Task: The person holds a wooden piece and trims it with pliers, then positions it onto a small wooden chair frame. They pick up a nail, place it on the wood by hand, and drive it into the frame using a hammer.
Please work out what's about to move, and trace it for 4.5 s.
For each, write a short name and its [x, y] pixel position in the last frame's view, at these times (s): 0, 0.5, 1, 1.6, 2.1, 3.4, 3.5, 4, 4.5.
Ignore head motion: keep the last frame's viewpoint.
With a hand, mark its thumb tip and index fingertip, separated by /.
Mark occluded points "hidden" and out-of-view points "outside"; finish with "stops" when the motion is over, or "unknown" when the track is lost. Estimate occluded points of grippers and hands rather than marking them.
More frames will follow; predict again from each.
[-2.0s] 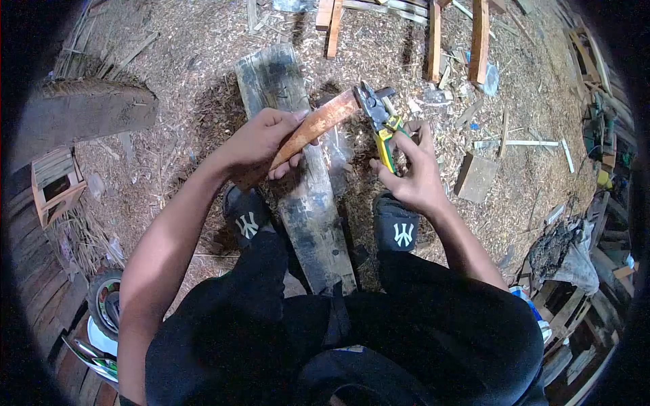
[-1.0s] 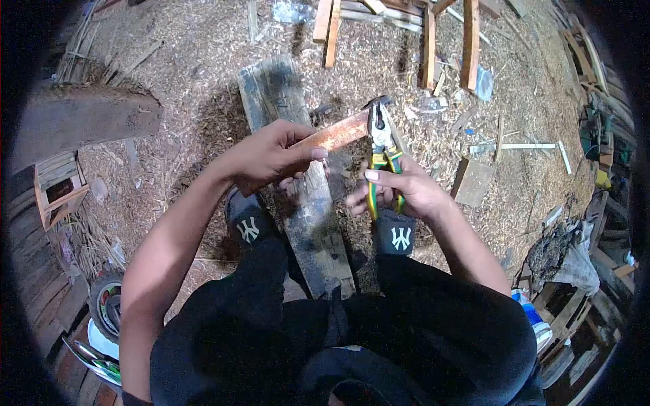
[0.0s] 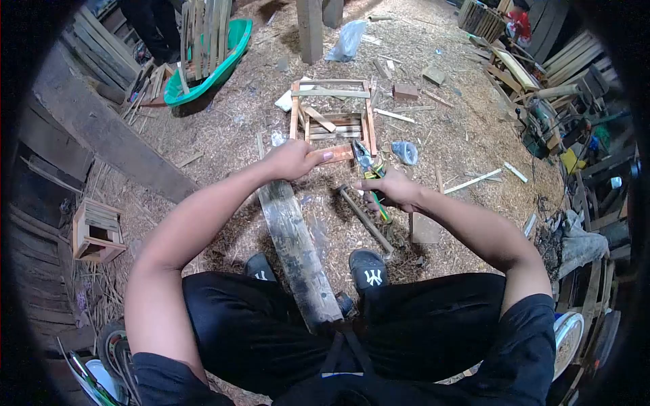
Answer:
orange wooden slat: [329, 155] [325, 137] [320, 133] [314, 133] [298, 130] [258, 147] [258, 146] [258, 147] [287, 143]
green and yellow pliers: [372, 173] [368, 153] [365, 145] [359, 142] [351, 141] [299, 211] [299, 210] [314, 209] [326, 208]
left hand: [330, 155]/[306, 165] [325, 139]/[303, 150] [323, 134]/[299, 142] [317, 134]/[297, 147] [298, 130]/[280, 146] [255, 150]/[243, 160] [255, 149]/[244, 158] [254, 148]/[244, 160] [278, 146]/[276, 145]
right hand: [357, 187]/[364, 193] [355, 170]/[365, 176] [352, 159]/[364, 167] [347, 158]/[361, 165] [342, 155]/[359, 160] [291, 221]/[307, 214] [292, 219]/[306, 216] [312, 212]/[320, 215] [314, 128]/[309, 129]

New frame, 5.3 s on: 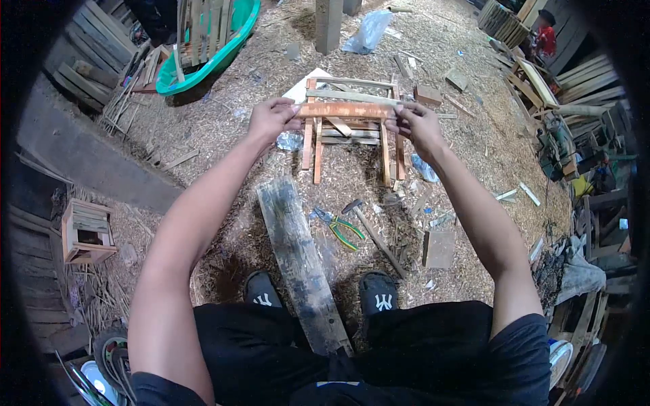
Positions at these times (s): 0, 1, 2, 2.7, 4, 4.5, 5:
orange wooden slat: [345, 110] [354, 83] [353, 84] [353, 83] [354, 85] [355, 86] [358, 91]
left hand: [298, 107]/[297, 106] [310, 79]/[308, 75] [323, 92]/[308, 79] [321, 92]/[307, 79] [317, 104]/[307, 78] [319, 105]/[309, 78] [320, 110]/[309, 83]
right hand: [398, 106]/[395, 108] [401, 86]/[401, 84] [398, 87]/[400, 84] [399, 89]/[399, 86] [395, 93]/[400, 89] [395, 92]/[400, 89] [402, 103]/[403, 94]

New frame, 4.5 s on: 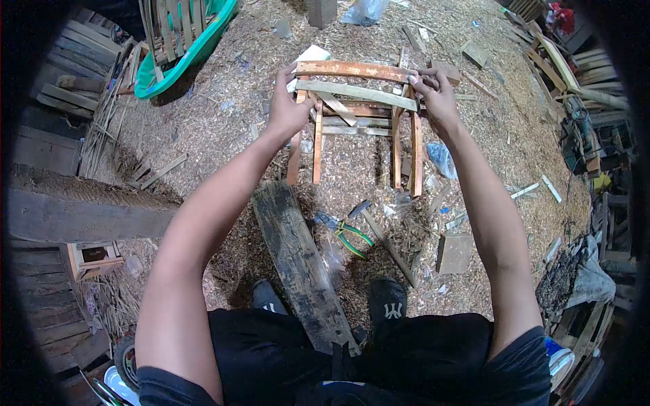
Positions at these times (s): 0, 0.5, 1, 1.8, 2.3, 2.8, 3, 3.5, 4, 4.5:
orange wooden slat: [356, 70] [360, 78] [357, 111] [348, 116] [349, 114] stops
small wooden chair frame: [357, 115] [359, 119] [355, 135] stops
left hand: [312, 97]/[297, 64] [312, 106]/[295, 73] [301, 139]/[273, 108] [278, 123]/[273, 101] [279, 122]/[269, 106] [272, 121]/[269, 107] [271, 119]/[269, 106] [272, 120]/[266, 99] [272, 119]/[270, 97] [275, 113]/[273, 95]
right hand: [409, 77]/[415, 73] [419, 94]/[418, 80] [423, 129]/[428, 99] [418, 129]/[424, 98] [420, 124]/[422, 98] [423, 124]/[426, 94] [424, 124]/[427, 93] [424, 123]/[423, 94] stops

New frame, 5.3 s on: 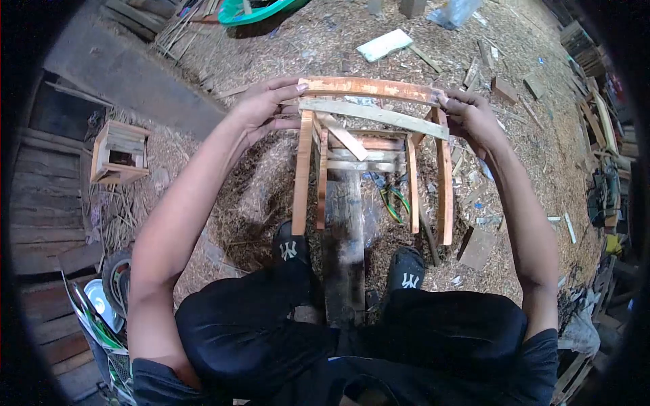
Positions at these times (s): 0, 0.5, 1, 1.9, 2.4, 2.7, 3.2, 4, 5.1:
orange wooden slat: [371, 87] [381, 107] [367, 109] [378, 111] [380, 115] [379, 119] [378, 119] [376, 120] [383, 110]
small wooden chair frame: [371, 140] [381, 153] [372, 157] [381, 153] stops
left hand: [304, 86]/[304, 84] [312, 106]/[323, 97] [299, 114]/[312, 100] [308, 111]/[317, 103] [304, 113]/[312, 107] [302, 117]/[311, 109] [301, 118]/[307, 108] [301, 125]/[303, 115] [302, 114]/[304, 104]
right hand: [442, 99]/[437, 96] [448, 112]/[441, 105] [439, 112]/[431, 107] [448, 117]/[440, 103] [448, 128]/[443, 109] [448, 135]/[444, 115] [448, 132]/[448, 113] [447, 133]/[447, 114] [448, 122]/[444, 105]

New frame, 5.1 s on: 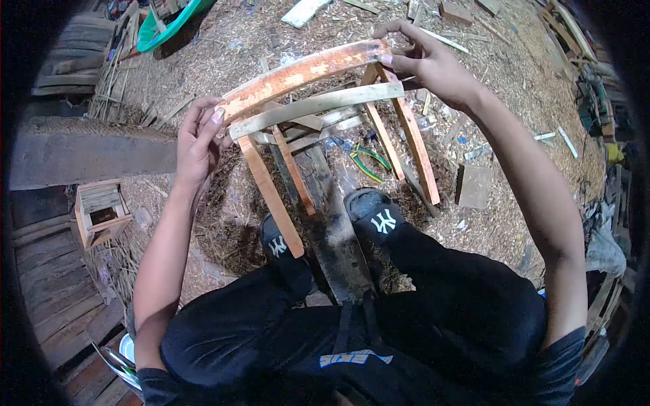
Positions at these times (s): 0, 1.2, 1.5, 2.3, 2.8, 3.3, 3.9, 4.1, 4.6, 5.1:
orange wooden slat: [303, 72] [298, 74] [298, 73] [289, 78] [290, 79] [291, 78] [297, 74] [293, 73] [287, 84] [302, 87]
small wooden chair frame: [320, 120] [309, 132] [306, 130] [302, 127] [303, 126] [309, 122] [320, 125] [316, 124] [315, 129] [317, 121]
left hand: [219, 113]/[220, 101] [236, 120]/[227, 100] [231, 119]/[225, 98] [220, 122]/[217, 107] [220, 114]/[219, 109] [219, 109]/[235, 98] [210, 115]/[222, 103] [207, 116]/[218, 104] [205, 120]/[215, 109] [221, 116]/[228, 104]
right hand: [385, 57]/[375, 39] [396, 62]/[385, 36] [395, 59]/[386, 37] [386, 57]/[377, 35] [383, 58]/[375, 37] [383, 56]/[376, 36] [444, 55]/[433, 56] [478, 71]/[474, 73] [470, 98]/[469, 94] [459, 93]/[467, 95]

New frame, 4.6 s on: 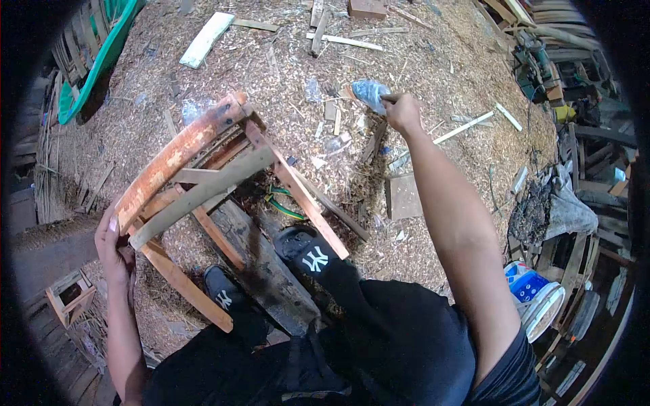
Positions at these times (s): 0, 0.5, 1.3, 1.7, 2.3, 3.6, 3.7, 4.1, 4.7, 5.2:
orange wooden slat: [178, 153] [181, 166] [147, 177] [130, 202] [137, 194] [137, 197] [145, 183] [183, 149] [184, 155] [186, 155]
small wooden chair frame: [215, 193] [202, 201] [168, 219] [161, 229] [163, 226] [162, 228] [168, 218] [218, 193] stops
right hand: [386, 103]/[385, 98] [374, 98]/[384, 99] outside/[346, 6] [107, 196]/[104, 192] [108, 199]/[104, 192] [104, 196]/[108, 189] [102, 162]/[106, 152] [391, 81]/[390, 86] [389, 101]/[386, 91] [388, 100]/[388, 96]

